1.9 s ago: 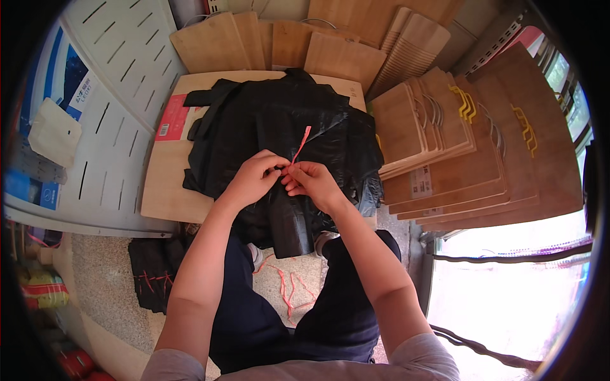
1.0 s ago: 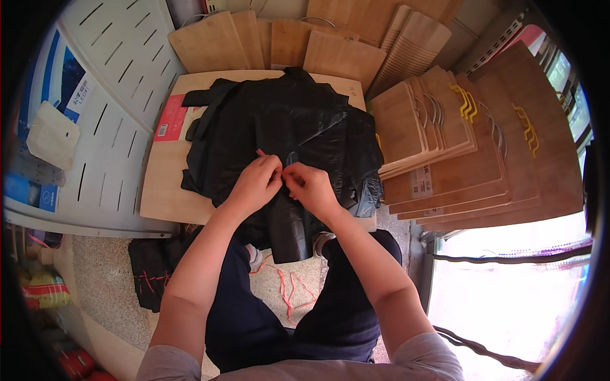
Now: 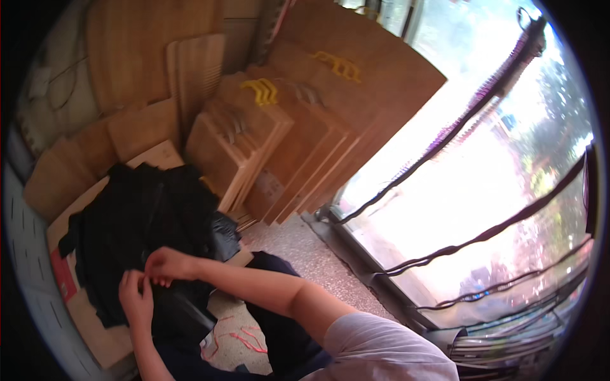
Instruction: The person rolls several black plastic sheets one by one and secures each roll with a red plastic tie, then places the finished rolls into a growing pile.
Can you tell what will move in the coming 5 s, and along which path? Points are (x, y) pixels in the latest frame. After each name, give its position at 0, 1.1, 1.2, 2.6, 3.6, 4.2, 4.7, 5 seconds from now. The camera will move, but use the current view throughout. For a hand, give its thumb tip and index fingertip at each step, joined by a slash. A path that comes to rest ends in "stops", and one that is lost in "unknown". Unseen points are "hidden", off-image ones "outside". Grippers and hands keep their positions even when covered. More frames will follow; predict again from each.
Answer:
rolled black plastic sheet: (152, 278) (147, 293) (147, 295) outside outside stops
red plastic tie: (147, 276) (147, 288) (146, 292) outside hidden hidden hidden hidden
black plastic sheet: (152, 224) (152, 224) (152, 224) (152, 224) (144, 250) (150, 250) (142, 245) (118, 232)
left hand: (141, 284)/(139, 285) (133, 291)/(125, 279) (134, 295)/(126, 283) outside (117, 272)/(101, 265) (158, 292)/(152, 276) (150, 266)/(139, 252) (105, 256)/(102, 248)
right hand: (147, 277)/(147, 281) (152, 286)/(160, 280) (152, 288)/(159, 283) (178, 326)/(167, 318) (193, 237)/(196, 225) (184, 230)/(185, 233) (173, 219)/(164, 232) (169, 232)/(169, 240)

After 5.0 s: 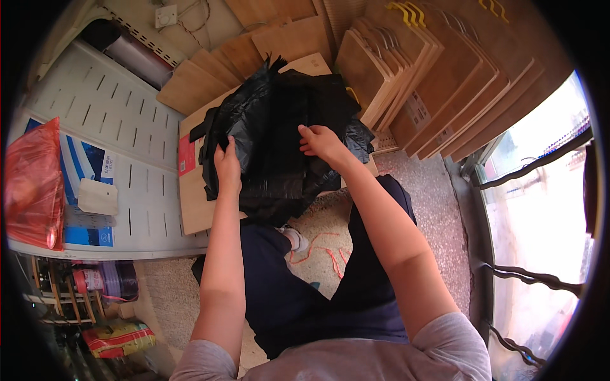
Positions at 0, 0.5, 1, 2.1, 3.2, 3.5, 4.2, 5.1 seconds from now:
black plastic sheet: (250, 119) (261, 117) (264, 127) (269, 151) (272, 148) (272, 141) (272, 138) (274, 134)
left hand: (229, 135)/(230, 130) (272, 157)/(277, 135) (249, 175)/(277, 170) (272, 213)/(276, 204) (233, 208)/(231, 201) (245, 207)/(244, 184) (243, 180)/(238, 173) (275, 189)/(282, 163)
right hand: (299, 125)/(300, 135) (289, 126)/(288, 135) (309, 133)/(306, 126) (317, 101)/(305, 87) (333, 171)/(316, 163) (332, 175)/(319, 164) (323, 156)/(327, 143) (305, 93)/(302, 105)

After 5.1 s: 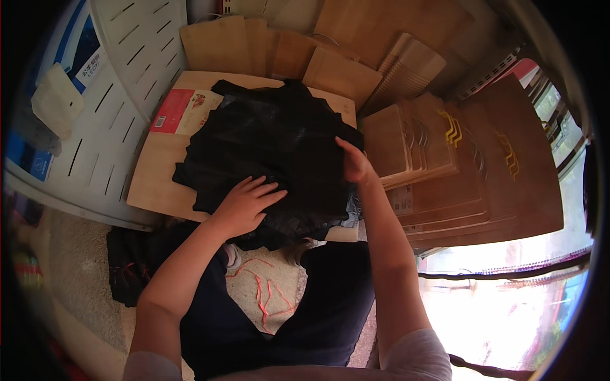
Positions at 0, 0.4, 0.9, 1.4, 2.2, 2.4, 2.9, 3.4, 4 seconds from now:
black plastic sheet: (278, 152) (275, 149) (277, 150) (284, 179) (280, 180) (278, 176) (284, 168) (285, 169) (248, 140)
left hand: (261, 212)/(284, 191) (281, 212)/(283, 167) (228, 157)/(224, 147) (259, 208)/(256, 169) (248, 207)/(267, 180) (249, 206)/(267, 180) (238, 156)/(231, 151) (262, 156)/(257, 139) (241, 146)/(222, 133)
right hand: (337, 137)/(321, 143) (332, 124)/(327, 118) (333, 192)/(321, 175) (318, 225)/(320, 187) (315, 215)/(302, 187) (312, 212)/(298, 183) (330, 176)/(330, 169) (333, 161)/(342, 156) (370, 282)/(366, 283)

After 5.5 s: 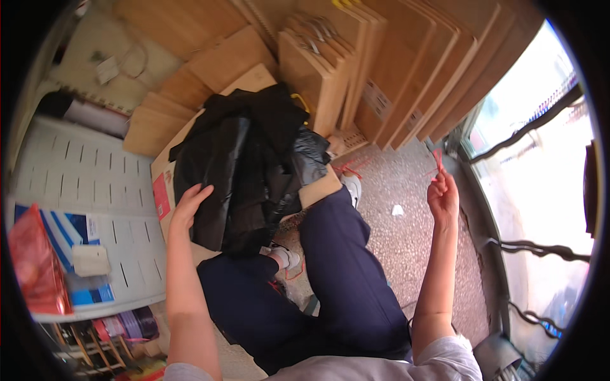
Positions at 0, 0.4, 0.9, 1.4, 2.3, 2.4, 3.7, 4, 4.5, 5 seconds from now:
black plastic sheet: (219, 181) (166, 188) (207, 195) (209, 190) (199, 203) (199, 203) (199, 203) (199, 203) (204, 207) (199, 214)
red plastic tie: (438, 162) (220, 144) (207, 176) (207, 180) (248, 170) (247, 171) (212, 176) (220, 185) (219, 186) (224, 193)
left hand: (208, 187)/(202, 186) (165, 202)/(175, 190) (217, 189)/(224, 178) (217, 185)/(230, 170) (205, 189)/(202, 191) (205, 187)/(202, 189) (179, 171)/(186, 156) (204, 170)/(220, 166) (212, 186)/(218, 185) (216, 202)/(225, 202)
right hand: (440, 170)/(435, 163) (242, 161)/(244, 161) (252, 169)/(253, 171) (252, 168)/(251, 171) (261, 141)/(264, 147) (260, 139)/(263, 145) (215, 170)/(215, 178) (222, 185)/(218, 184) (228, 184)/(230, 183) (227, 182)/(225, 186)

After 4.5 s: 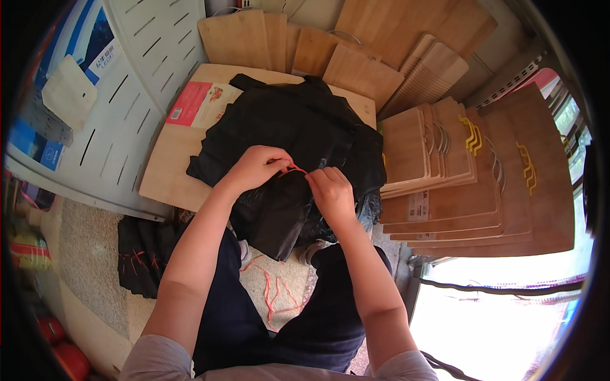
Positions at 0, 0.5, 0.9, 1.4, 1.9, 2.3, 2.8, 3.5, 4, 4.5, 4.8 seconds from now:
black plastic sheet: (295, 186) (290, 190) (288, 189) (287, 185) (284, 185) (286, 186) (283, 186) (283, 193) (230, 288) (168, 315) (141, 290)
red plastic tie: (295, 170) (300, 181) (301, 173) (303, 172) (295, 178) (298, 179) (293, 183) (289, 182) (255, 266) (188, 302) (154, 280)
left hand: (286, 162)/(289, 165) (292, 185)/(296, 191) (291, 173)/(295, 169) (295, 184)/(295, 182) (291, 184)/(287, 179) (294, 182)/(293, 178) (284, 184)/(285, 181) (278, 175)/(267, 158) (238, 288)/(228, 264) (174, 332)/(168, 305) (149, 307)/(143, 289)
right hand: (310, 178)/(316, 181) (309, 175)/(300, 174) (304, 174)/(295, 177) (302, 178)/(298, 182) (300, 184)/(299, 178) (303, 182)/(298, 184) (302, 188)/(296, 183) (295, 177)/(295, 188) (269, 196)/(260, 191) (238, 218)/(239, 197) (269, 233)/(269, 214)

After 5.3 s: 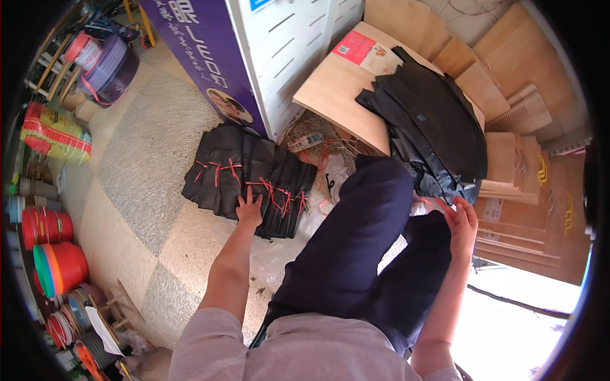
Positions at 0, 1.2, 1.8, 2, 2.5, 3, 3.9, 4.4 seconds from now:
black plastic sheet: (429, 119) (429, 127) (412, 121) (415, 119) (420, 124) (410, 118) (461, 132) (439, 135)
left hand: (257, 217)/(261, 194) (417, 139)/(423, 129) (401, 141)/(402, 143) (407, 149)/(408, 151) (447, 172)/(448, 177) (394, 137)/(396, 133) (460, 98)/(457, 94) (415, 113)/(406, 112)
right hand: (461, 205)/(457, 197) (451, 180)/(455, 169) (459, 149)/(463, 150) (456, 140)/(452, 145) (448, 149)/(448, 156) (454, 157)/(439, 154) (468, 188)/(468, 185) (432, 158)/(429, 155)

